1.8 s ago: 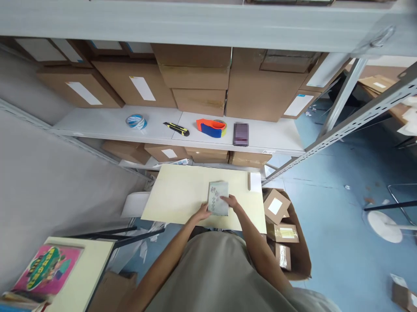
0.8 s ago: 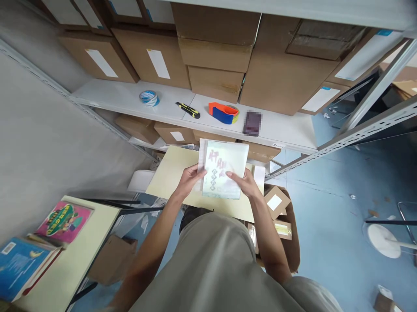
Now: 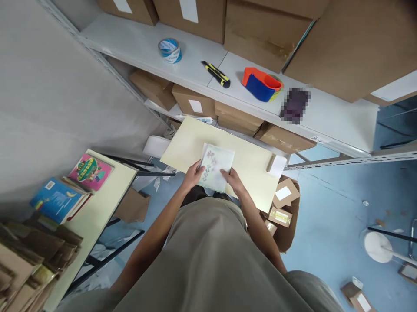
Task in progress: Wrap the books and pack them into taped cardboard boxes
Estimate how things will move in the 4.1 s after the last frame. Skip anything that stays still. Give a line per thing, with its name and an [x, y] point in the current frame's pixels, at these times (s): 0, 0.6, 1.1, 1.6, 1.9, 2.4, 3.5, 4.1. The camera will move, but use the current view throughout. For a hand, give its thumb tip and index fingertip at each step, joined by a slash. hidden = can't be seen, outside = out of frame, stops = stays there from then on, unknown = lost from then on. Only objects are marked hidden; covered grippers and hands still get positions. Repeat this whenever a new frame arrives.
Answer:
wrapped pale green book: [216, 168] [190, 146] [190, 133] stops
left hand: [207, 167]/[206, 160] [180, 147]/[181, 140] [183, 136]/[184, 131] [152, 155]/[157, 153] [101, 187]/[120, 187] outside/[7, 254] outside outside
right hand: [221, 169]/[220, 167] [192, 146]/[194, 147] [188, 133]/[194, 134] [163, 152]/[168, 152] [125, 183]/[133, 183] [34, 248]/[53, 239] [16, 279]/[15, 280] outside

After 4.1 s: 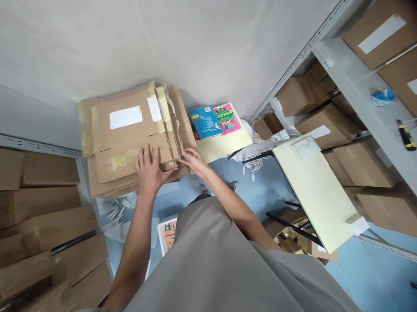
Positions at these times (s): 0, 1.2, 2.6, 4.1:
cardboard box with white label: [185, 124] [184, 125] [210, 154] [275, 158]
left hand: [177, 167]/[158, 146] [161, 168]/[157, 147] [167, 168]/[163, 150] [192, 171]/[181, 152]
right hand: [179, 151]/[184, 152] [188, 151]/[190, 149] [243, 149]/[241, 150] [313, 144]/[310, 141]

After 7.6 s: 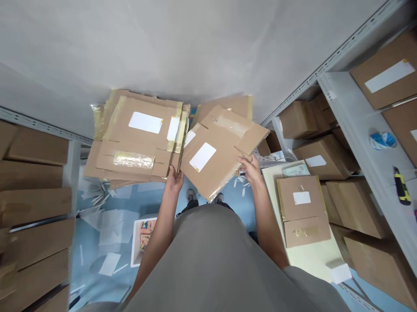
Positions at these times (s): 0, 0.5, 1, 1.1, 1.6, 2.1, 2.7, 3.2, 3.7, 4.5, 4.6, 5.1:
cardboard box with white label: [303, 210] [303, 210] [303, 210] [303, 210] [303, 210] [303, 210] [303, 210] [303, 210] [303, 210] [332, 221] [334, 221] [370, 232]
pair of flattened cardboard boxes: [222, 147] [254, 136] [237, 147] [234, 148] [182, 149] [117, 158] [113, 146] [107, 139] [148, 141] hidden hidden hidden
stack of flattened cardboard boxes: [140, 139] [109, 145] [104, 139] [84, 143] [84, 143] [84, 143] [84, 143] [84, 143] [84, 143] hidden hidden hidden
left hand: [172, 166]/[174, 164] [150, 178]/[150, 173] [171, 168]/[176, 168] [167, 176]/[173, 177] [136, 180]/[134, 168] [97, 185]/[86, 175] [88, 170]/[80, 162] [90, 157]/[81, 150] [242, 189]/[243, 186] [299, 190]/[298, 183] [300, 190]/[298, 183] [316, 189]/[313, 182]
right hand: [238, 153]/[238, 150] [281, 170]/[291, 163] [264, 165]/[271, 157] [263, 165]/[270, 156] [243, 157]/[245, 148] [163, 150]/[169, 139] [158, 158]/[169, 140] [171, 161]/[181, 151] [266, 228]/[261, 225] [327, 248]/[326, 248] [330, 249]/[328, 248] [361, 267]/[353, 263]

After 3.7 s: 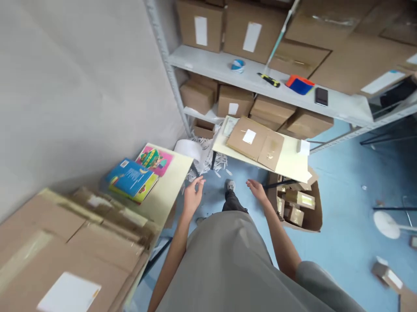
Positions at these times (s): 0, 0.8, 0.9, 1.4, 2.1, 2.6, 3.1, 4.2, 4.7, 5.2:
cardboard box with white label: [255, 143] [261, 137] [261, 136] [273, 125] [277, 133] [286, 127] [292, 125] [285, 126] stops
left hand: [202, 182]/[203, 178] [241, 135]/[236, 132] [241, 134]/[237, 132] [244, 125]/[240, 123] [253, 129]/[245, 124] [259, 122]/[257, 123] [272, 121]/[266, 121] [265, 123]/[259, 118] [269, 122]/[269, 113] [268, 118]/[263, 120]
right hand: [245, 181]/[245, 182] [283, 147]/[283, 147] [284, 145]/[284, 146] [299, 137]/[297, 138] [306, 142]/[305, 141] [312, 139]/[309, 138] [317, 135]/[311, 136] [314, 133]/[304, 135] [305, 132]/[309, 125] [305, 129]/[300, 133]

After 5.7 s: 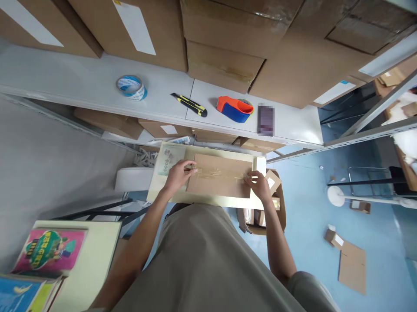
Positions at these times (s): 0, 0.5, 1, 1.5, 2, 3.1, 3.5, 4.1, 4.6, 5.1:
orange and blue tape dispenser: [235, 109] [235, 109] [235, 109] [234, 109] [234, 147] [213, 183] [204, 188] [232, 181] [210, 169] [204, 171]
left hand: [198, 169]/[196, 166] [196, 169]/[196, 165] [203, 160]/[206, 151] [235, 129]/[241, 123] [226, 168]/[223, 164] [193, 195]/[195, 180] [181, 191]/[185, 183] [173, 171]/[174, 174] [182, 170]/[183, 172] [189, 170]/[191, 174]
right hand: [245, 176]/[248, 177] [245, 177]/[247, 175] [246, 162]/[246, 161] [237, 118]/[240, 108] [232, 161]/[232, 153] [215, 198]/[216, 185] [210, 204]/[211, 190] [216, 186]/[231, 190] [193, 172]/[221, 175] [185, 171]/[210, 176]

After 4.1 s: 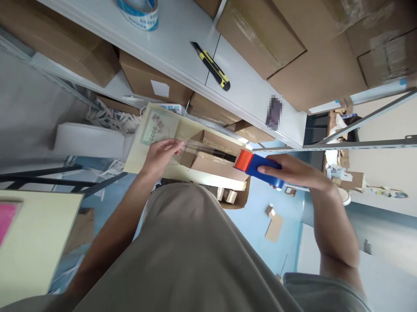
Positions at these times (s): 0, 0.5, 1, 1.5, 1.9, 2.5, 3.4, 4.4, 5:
cardboard box with white label: [214, 156] [214, 156] [214, 156] [214, 156] [214, 156] [214, 156] [219, 157] [251, 164] [237, 159]
orange and blue tape dispenser: [258, 166] [243, 151] [235, 151] [232, 147] [237, 150] [300, 175] [252, 168] [264, 104] [254, 97]
left hand: [188, 145]/[185, 148] [189, 146]/[186, 148] [194, 146]/[192, 150] [208, 158]/[208, 132] [201, 154]/[206, 141] [203, 156]/[204, 143] [206, 156]/[203, 143] [265, 135]/[279, 118] [209, 150]/[195, 144]
right hand: [254, 169]/[257, 174] [240, 152]/[259, 159] [224, 149]/[249, 159] [223, 145]/[245, 151] [228, 149]/[247, 151] [298, 175]/[308, 184] [256, 169]/[258, 170] [270, 124]/[272, 112] [245, 155]/[256, 151]

